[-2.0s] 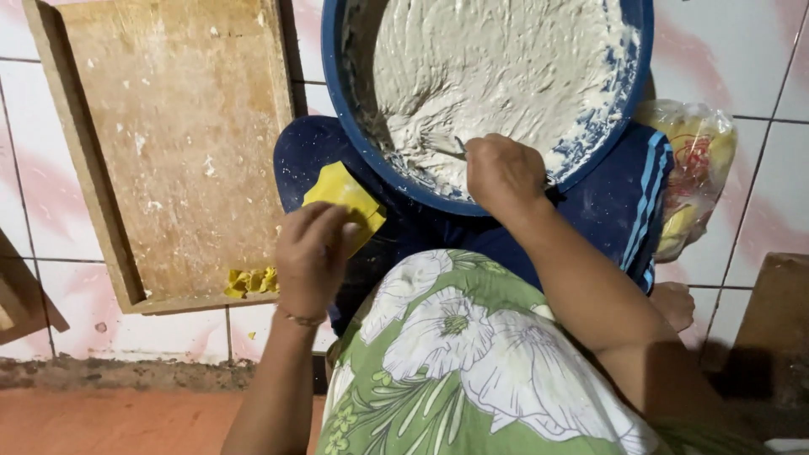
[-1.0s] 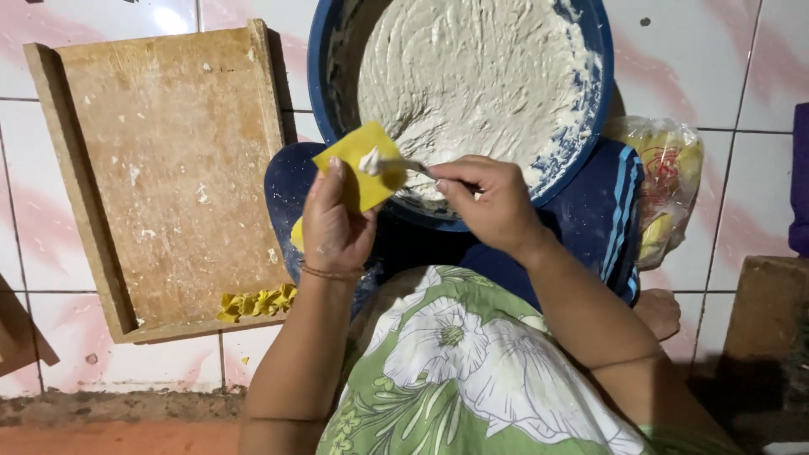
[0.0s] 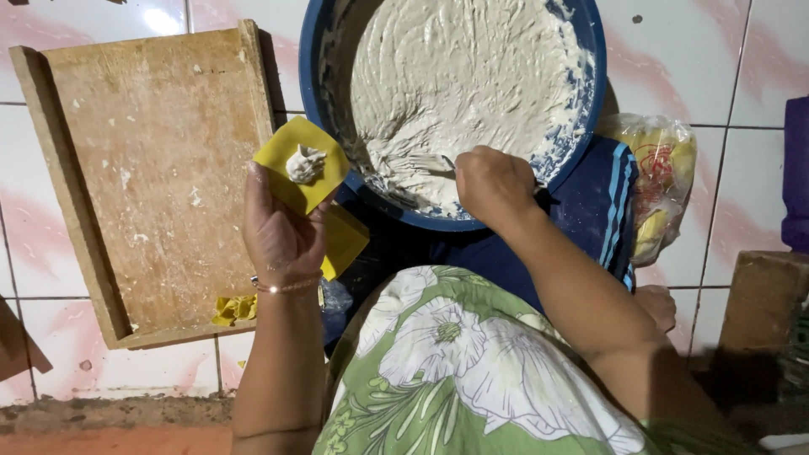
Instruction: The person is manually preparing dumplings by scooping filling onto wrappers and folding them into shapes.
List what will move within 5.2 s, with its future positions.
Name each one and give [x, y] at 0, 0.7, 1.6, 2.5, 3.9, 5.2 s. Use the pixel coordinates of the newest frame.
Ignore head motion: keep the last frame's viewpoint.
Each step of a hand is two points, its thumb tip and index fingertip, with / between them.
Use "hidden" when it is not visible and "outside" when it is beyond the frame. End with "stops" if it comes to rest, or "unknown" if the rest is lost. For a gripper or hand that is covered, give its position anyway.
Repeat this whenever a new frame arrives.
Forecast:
metal fork: [442, 168] [430, 150] [435, 168] [436, 209] [452, 181] [447, 144]
yellow dumpling wrapper: [302, 164] [319, 167] [345, 172] [398, 222] [425, 180] [435, 150]
left hand: [251, 165]/[281, 160] [275, 165]/[300, 154] [303, 165]/[332, 154] [388, 179]/[428, 176] [422, 178]/[424, 170] [414, 179]/[416, 158]
right hand: [466, 171]/[463, 182] [453, 163]/[442, 159] [429, 189]/[436, 170] [419, 198]/[417, 200] [423, 164]/[432, 175] [424, 183]/[432, 160]

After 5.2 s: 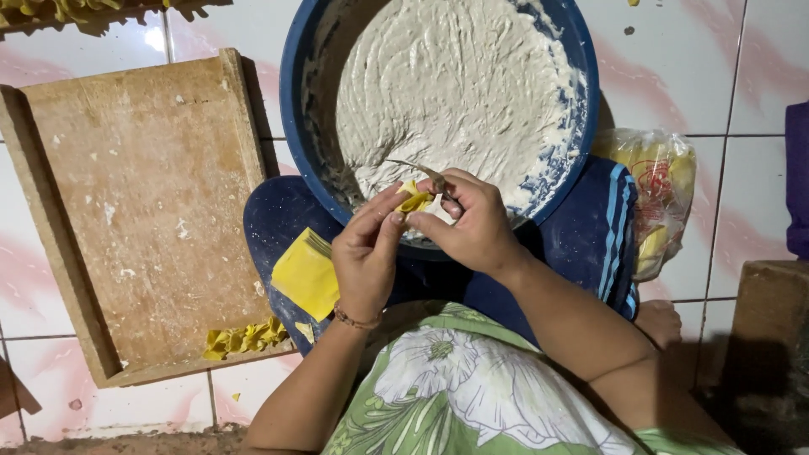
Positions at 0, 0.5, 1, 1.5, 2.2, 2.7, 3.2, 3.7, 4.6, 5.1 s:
metal fork: [432, 176] [431, 180] [434, 165] [431, 172] [437, 192] [427, 189] [410, 198] [413, 193] [383, 210] [418, 207]
yellow dumpling wrapper: [413, 197] [414, 200] [307, 228] [159, 344] [174, 352] [187, 359] stops
yellow dumpling wrapper: [306, 274] [306, 274] [306, 274] [306, 274] [306, 274] [310, 267] [256, 281] [264, 269] [343, 209] [263, 208]
left hand: [399, 214]/[400, 192] [420, 229]/[417, 192] [322, 226]/[303, 222] [166, 341]/[153, 345] [204, 309]/[196, 299] [341, 282]/[337, 280] [222, 286]/[228, 278] [232, 267]/[250, 238] [307, 195]/[329, 176] [218, 214]/[240, 191]
right hand: [409, 218]/[418, 193] [427, 199]/[421, 199] [460, 195]/[439, 187] [458, 197]/[441, 196] [459, 200]/[451, 195] [447, 195]/[448, 207] [421, 201]/[416, 197] [429, 198]/[426, 204] [408, 213]/[395, 208] [426, 211]/[428, 217]

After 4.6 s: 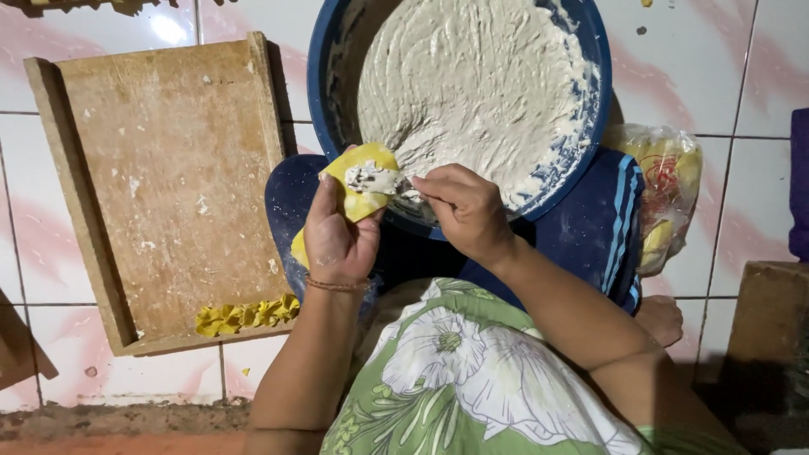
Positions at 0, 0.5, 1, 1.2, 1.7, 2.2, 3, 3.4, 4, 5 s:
metal fork: [399, 185] [431, 189] [423, 198] [428, 200] [419, 199] [404, 190] [417, 179] [433, 201] [440, 211] [446, 217]
yellow dumpling wrapper: [363, 179] [288, 176] [293, 182] [292, 183] [291, 183] [325, 178] [333, 176] [392, 202] [396, 229] [409, 222]
left hand: [328, 168]/[348, 152] [244, 181]/[265, 162] [253, 187]/[273, 166] [254, 191]/[272, 171] [251, 188]/[270, 170] [284, 177]/[305, 158] [293, 174]/[317, 151] [360, 180]/[401, 175] [386, 182]/[427, 188] [415, 218]/[413, 202]
right hand: [423, 189]/[412, 183] [438, 193]/[439, 199] [431, 200]/[429, 201] [442, 202]/[434, 205] [429, 200]/[422, 201] [422, 197]/[410, 189] [423, 191]/[421, 180] [423, 195]/[418, 190] [421, 208]/[415, 207] [423, 214]/[416, 201]

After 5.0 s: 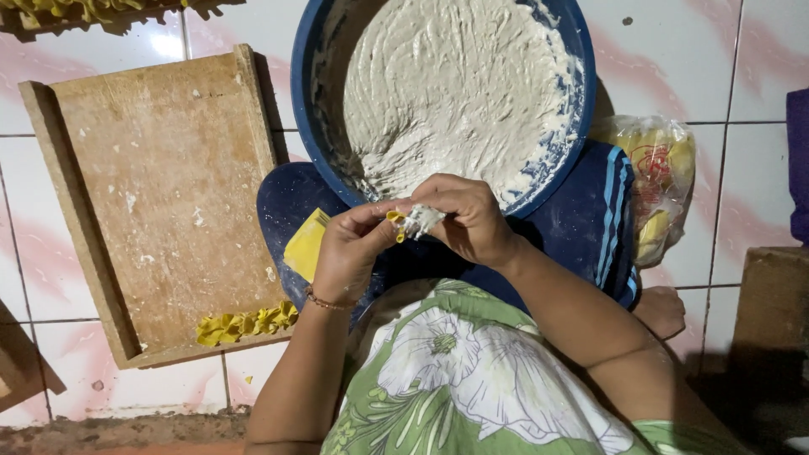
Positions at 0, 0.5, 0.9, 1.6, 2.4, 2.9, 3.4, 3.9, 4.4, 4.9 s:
metal fork: [430, 217] [425, 212] [442, 183] [428, 182] [414, 173] [425, 167] [426, 164] [430, 163] [448, 178] [454, 194]
yellow dumpling wrapper: [397, 224] [395, 220] [384, 212] [407, 204] [388, 208] [220, 261] [185, 330] [206, 322] [190, 329] [190, 329]
left hand: [402, 220]/[400, 204] [398, 216]/[402, 205] [376, 213]/[383, 197] [397, 217]/[399, 191] [394, 222]/[380, 179] [227, 256]/[215, 259] [182, 336]/[183, 338] [207, 323]/[213, 322] [308, 267]/[299, 254] [348, 258]/[348, 259]
right hand: [407, 216]/[400, 204] [402, 213]/[399, 205] [417, 202]/[413, 198] [404, 218]/[410, 196] [403, 198]/[408, 203] [416, 195]/[408, 191] [419, 187]/[414, 182] [426, 187]/[426, 199] [462, 183]/[455, 176] [468, 203]/[474, 210]

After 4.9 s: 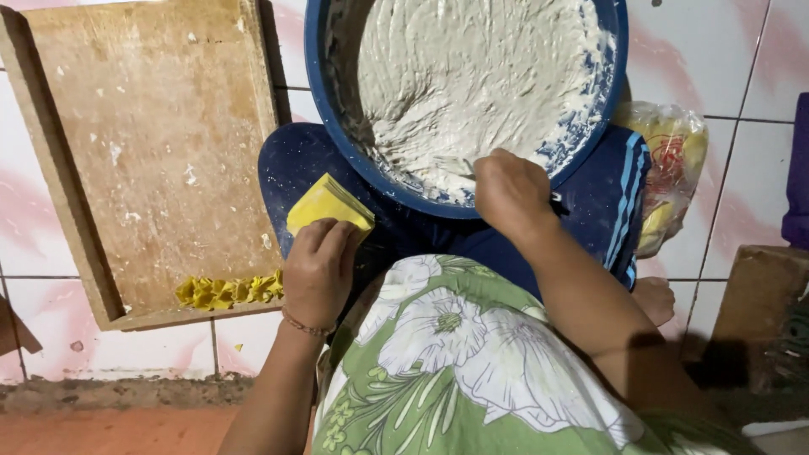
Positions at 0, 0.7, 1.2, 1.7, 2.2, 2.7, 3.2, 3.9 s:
metal fork: [465, 171] [440, 156] [409, 175] [437, 153] [439, 162] [437, 182] [409, 176] [439, 185]
yellow dumpling wrapper: [327, 210] [261, 213] [372, 170] [324, 152] [307, 162] [306, 165] [351, 164] [405, 187]
left hand: [356, 230]/[356, 231] [221, 204]/[235, 187] [334, 154]/[361, 136] [274, 145]/[306, 117] [263, 154]/[291, 142] [264, 161]/[294, 151] [304, 160]/[334, 148] [368, 163]/[422, 156]
right hand: [479, 181]/[484, 189] [460, 167]/[450, 156] [433, 183]/[422, 170] [457, 161]/[448, 156] [461, 167]/[459, 175] [452, 184]/[446, 184] [438, 180]/[422, 171] [429, 192]/[430, 170]

